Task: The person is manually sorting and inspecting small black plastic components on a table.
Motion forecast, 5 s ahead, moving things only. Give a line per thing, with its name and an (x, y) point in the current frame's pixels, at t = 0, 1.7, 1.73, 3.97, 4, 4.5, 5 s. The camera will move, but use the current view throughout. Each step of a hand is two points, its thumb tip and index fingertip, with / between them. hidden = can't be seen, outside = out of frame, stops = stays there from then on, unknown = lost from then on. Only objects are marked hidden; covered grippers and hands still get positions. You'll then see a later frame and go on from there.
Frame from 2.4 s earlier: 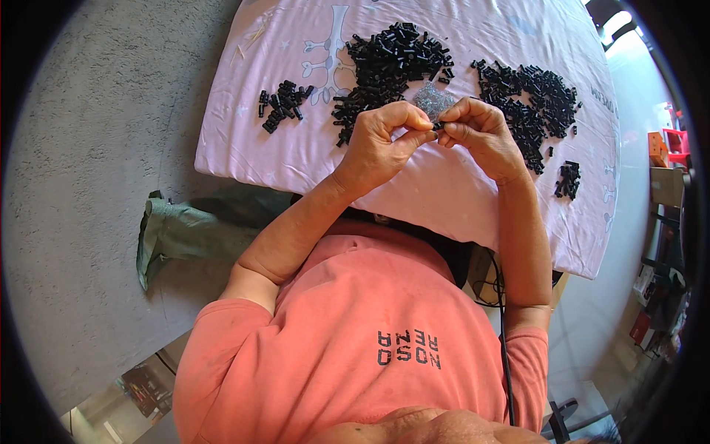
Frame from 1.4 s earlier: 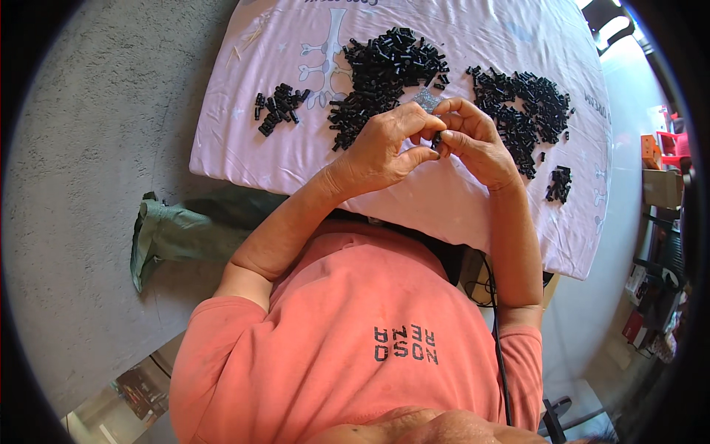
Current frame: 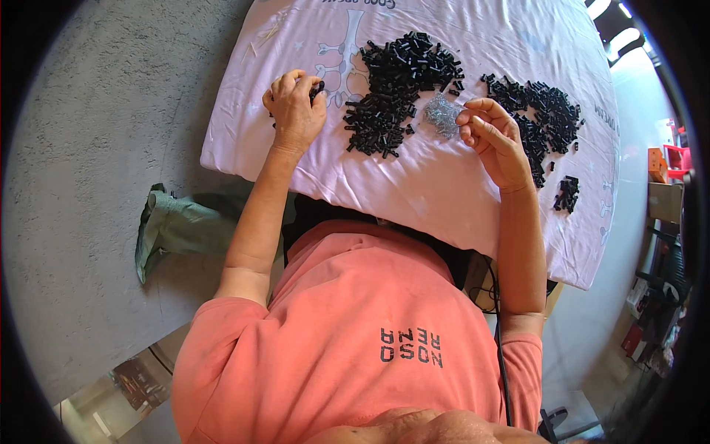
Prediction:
small black plastic component: hidden (391, 113) (395, 115) (429, 148) stops
left hand: (319, 95)/(318, 83) (394, 118)/(397, 112) (398, 119)/(400, 113) (387, 97)/(391, 92) (390, 94)/(395, 89) (400, 86)/(404, 84) (411, 95)/(409, 85)
right hand: (476, 119)/(468, 104) (467, 120)/(460, 111) (466, 120)/(460, 112) (438, 154)/(438, 144) (438, 154)/(439, 144) (445, 139)/(447, 132) (448, 135)/(449, 127)

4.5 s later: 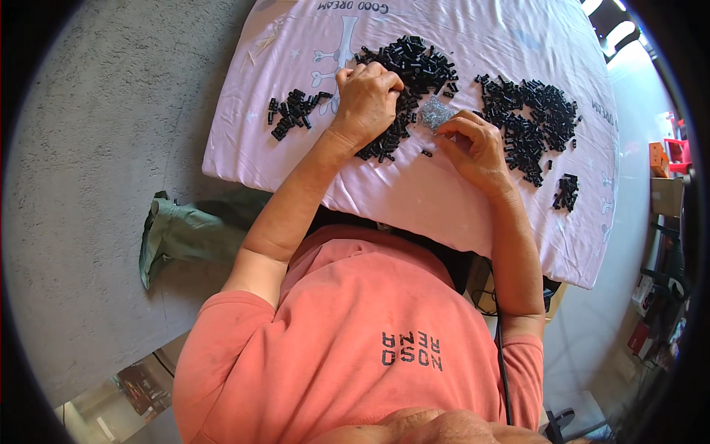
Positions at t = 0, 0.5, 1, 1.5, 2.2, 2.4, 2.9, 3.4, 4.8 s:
small black plastic component: (427, 153) (427, 153) (427, 153) (427, 153) (427, 153) (427, 153) (428, 153) (435, 138) (436, 135)
small black plastic component: hidden (405, 95) (445, 122) (454, 115) (445, 126) (443, 128) (450, 124) (449, 126) (442, 134)
left hand: (395, 91)/(399, 89) (406, 99)/(404, 89) (439, 129)/(444, 114) (420, 132)/(423, 129) (428, 126)/(431, 124) (431, 128)/(432, 125) (423, 146)/(427, 144) (429, 142)/(427, 138) (430, 141)/(428, 140)
right hand: (441, 142)/(442, 134) (444, 137)/(444, 129) (450, 126)/(446, 118) (462, 119)/(453, 112) (452, 122)/(441, 121) (449, 125)/(439, 124) (456, 120)/(444, 120) (456, 121)/(449, 122) (447, 130)/(440, 129)

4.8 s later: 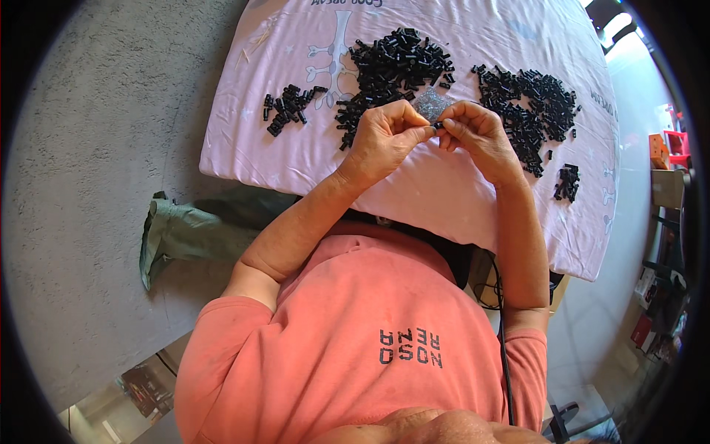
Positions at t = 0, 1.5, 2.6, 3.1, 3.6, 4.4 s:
small black plastic component: (434, 127) (437, 136) (442, 149) (319, 89) (311, 94) hidden
small black plastic component: (439, 125) (440, 131) (443, 146) (321, 86) (317, 90) hidden
left hand: (427, 132)/(426, 132) (436, 149)/(438, 122) (442, 159)/(440, 142) (327, 91)/(323, 79) (318, 92)/(315, 81) (370, 98)/(374, 91)
right hand: (444, 121)/(438, 120) (444, 131)/(436, 113) (444, 147)/(432, 117) (450, 125)/(438, 103) (452, 124)/(438, 104) (452, 122)/(440, 108)

